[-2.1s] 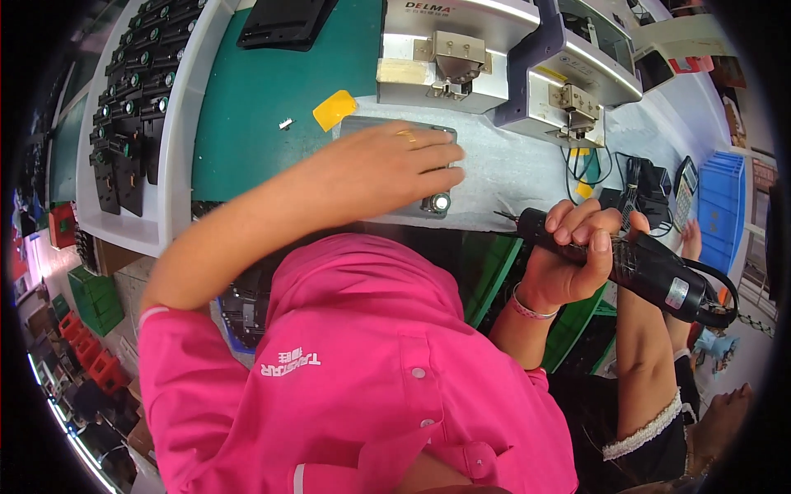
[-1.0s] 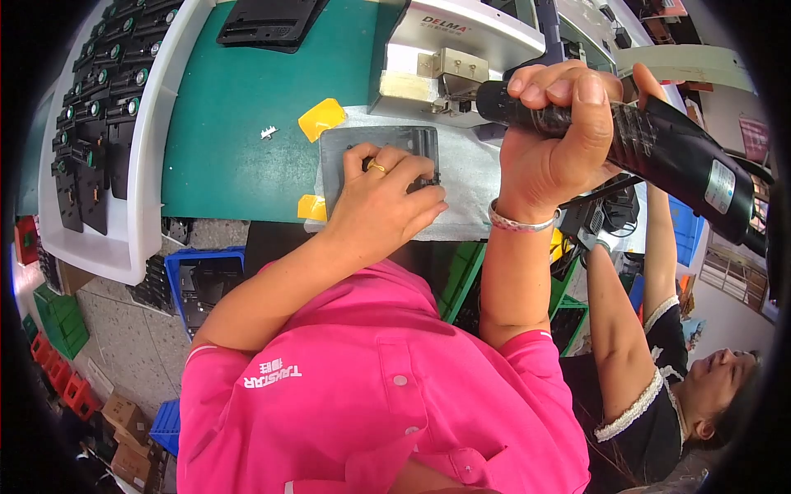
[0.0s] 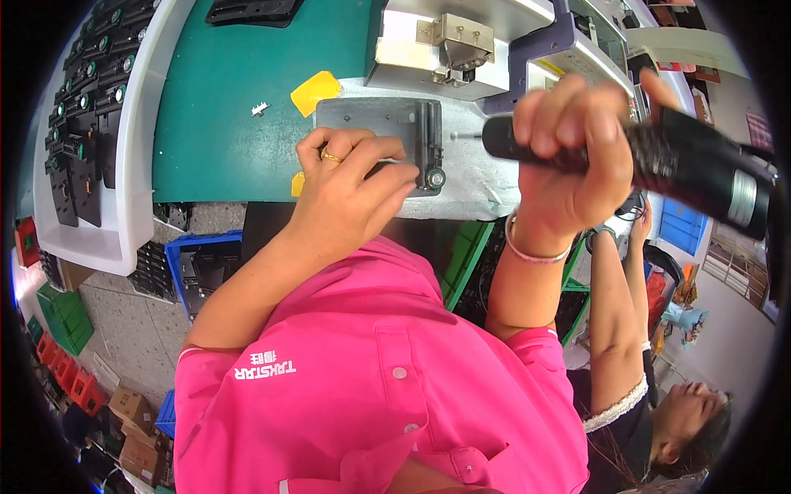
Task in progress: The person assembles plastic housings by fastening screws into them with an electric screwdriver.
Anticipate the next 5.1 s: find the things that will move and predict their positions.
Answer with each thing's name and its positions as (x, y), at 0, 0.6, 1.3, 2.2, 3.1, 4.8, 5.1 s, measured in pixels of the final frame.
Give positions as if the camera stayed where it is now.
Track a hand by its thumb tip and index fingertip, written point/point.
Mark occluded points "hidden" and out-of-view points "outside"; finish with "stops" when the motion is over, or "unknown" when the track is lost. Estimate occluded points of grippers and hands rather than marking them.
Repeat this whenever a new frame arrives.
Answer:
black electric screwdriver: (643, 156) (594, 189) (567, 185) (639, 109) (600, 219) (570, 245) (671, 236)
left hand: (403, 186)/(409, 172) (421, 195)/(433, 185) (423, 198)/(430, 188) (425, 199)/(430, 187) (413, 188)/(433, 181) stops
right hand: (605, 118)/(657, 60) (549, 148)/(596, 106) (473, 141)/(526, 115) (582, 34)/(640, 29) (554, 189)/(605, 137) (469, 193)/(552, 156) (670, 191)/(703, 195)

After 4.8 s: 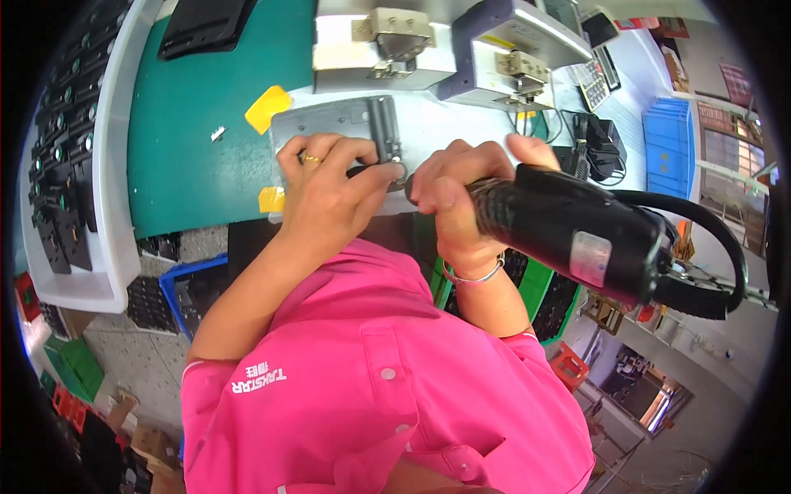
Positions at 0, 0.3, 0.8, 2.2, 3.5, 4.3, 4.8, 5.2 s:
black electric screwdriver: (538, 219) (653, 195) (652, 147) (501, 178) (655, 163) (652, 101) (541, 178) (497, 188)
black plastic housing: (339, 144) (340, 145) (342, 144) (339, 148) (372, 147) stops
left hand: (378, 187)/(393, 176) (374, 184)/(392, 176) (376, 185)/(389, 176) (340, 202)/(346, 188) (365, 196)/(370, 182) (361, 199)/(364, 183) (370, 201)/(365, 177) (370, 201)/(364, 182)
right hand: (424, 181)/(504, 129) (644, 147)/(682, 148) (631, 96)/(670, 98) (410, 159)/(478, 87) (642, 116)/(679, 119) (607, 62)/(642, 37) (472, 163)/(537, 87) (406, 176)/(472, 97)

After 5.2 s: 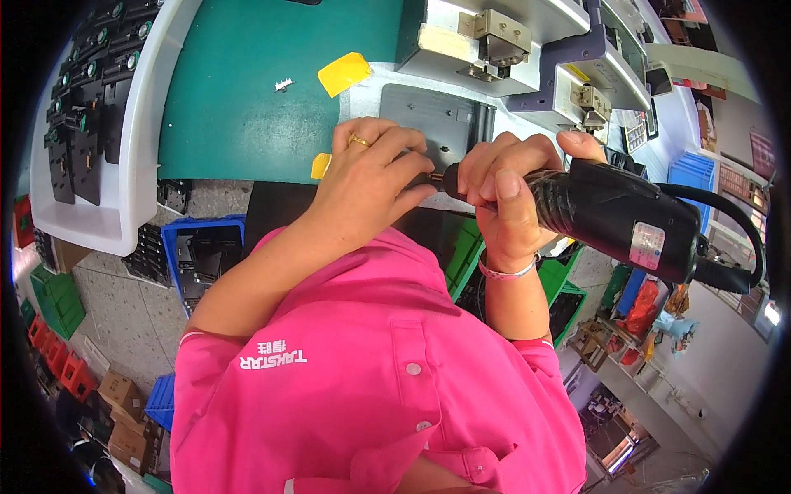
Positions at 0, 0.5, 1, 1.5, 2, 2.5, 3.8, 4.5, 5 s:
black electric screwdriver: (578, 207) (552, 208) (599, 241) (626, 232) (621, 234) (608, 213) (599, 215) stops
black plastic housing: (433, 137) (434, 135) (426, 142) (432, 142) (393, 174) (261, 62) outside hidden hidden
left hand: (421, 192)/(421, 172) (420, 196)/(428, 167) (411, 200)/(424, 136) (403, 197)/(423, 121) (370, 222)/(385, 165) (208, 114)/(178, 84) outside unknown
right hand: (498, 176)/(573, 122) (462, 164)/(535, 132) (572, 213)/(621, 180) (613, 201)/(639, 182) (615, 209)/(641, 189) (596, 188)/(621, 167) (577, 189)/(604, 170) stops

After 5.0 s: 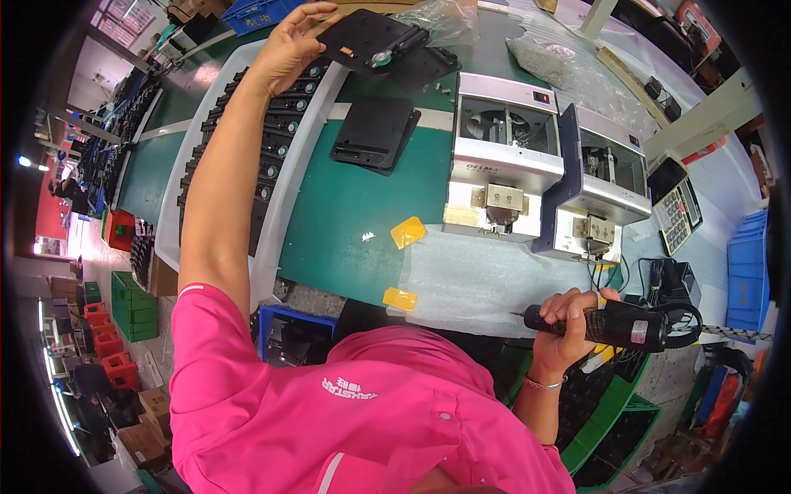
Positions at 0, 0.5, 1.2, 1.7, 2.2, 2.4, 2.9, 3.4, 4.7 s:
black electric screwdriver: (601, 325) (600, 321) (600, 315) (607, 309) (605, 300) (604, 301) (602, 300) (610, 318) (570, 196)
black plastic housing: (371, 42) (375, 110) (383, 127) (375, 130) stops
black plastic housing: (216, 233) (216, 233) (216, 233) (216, 233) (216, 233) (215, 236) (219, 235) (222, 232) (432, 274)
left hand: (320, 42)/(334, 9) (362, 83)/(383, 72) (420, 129)/(407, 84) (294, 180)/(274, 130) (234, 239)/(200, 217) (234, 230)/(197, 206) (249, 234)/(225, 198) (237, 231)/(219, 196) (453, 319)/(477, 273)

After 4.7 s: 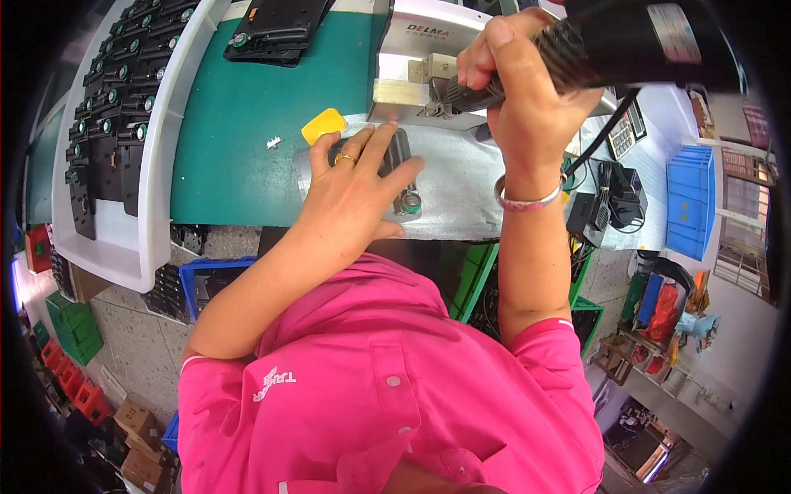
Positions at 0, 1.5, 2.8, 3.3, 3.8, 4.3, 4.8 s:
black electric screwdriver: (587, 52) (583, 209) (521, 196) (620, 139) (611, 97) (604, 147) (554, 214)
left hand: (392, 229)/(417, 169) (396, 219)/(408, 207) (388, 226)/(406, 209) (403, 223)/(421, 204) (404, 222)/(422, 204) (402, 221)/(406, 198) (399, 220)/(418, 200)
right hand: (553, 73)/(619, 24) (554, 183)/(598, 134) (427, 163)/(464, 131) (582, 88)/(640, 67) (539, 46)/(600, 22) (550, 113)/(595, 52) (493, 199)/(541, 134)

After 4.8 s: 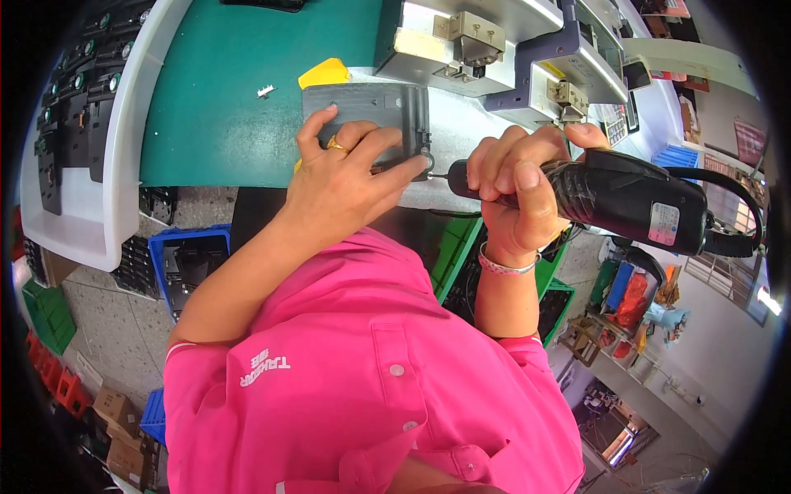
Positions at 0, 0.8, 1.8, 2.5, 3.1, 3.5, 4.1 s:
black electric screwdriver: (587, 193) (564, 206) (558, 221) (670, 216) (670, 173) (663, 182) (550, 188)
left hand: (395, 186)/(419, 166) (402, 187)/(421, 167) (415, 164)/(422, 163) (401, 203)/(417, 167) (397, 203)/(419, 166) (377, 203)/(381, 164) (362, 190)/(365, 177)
right hand: (526, 170)/(579, 113) (486, 175)/(555, 139) (476, 182)/(550, 158) (667, 172)/(698, 182) (654, 134)/(681, 132) (648, 148)/(679, 133) (466, 169)/(536, 105)

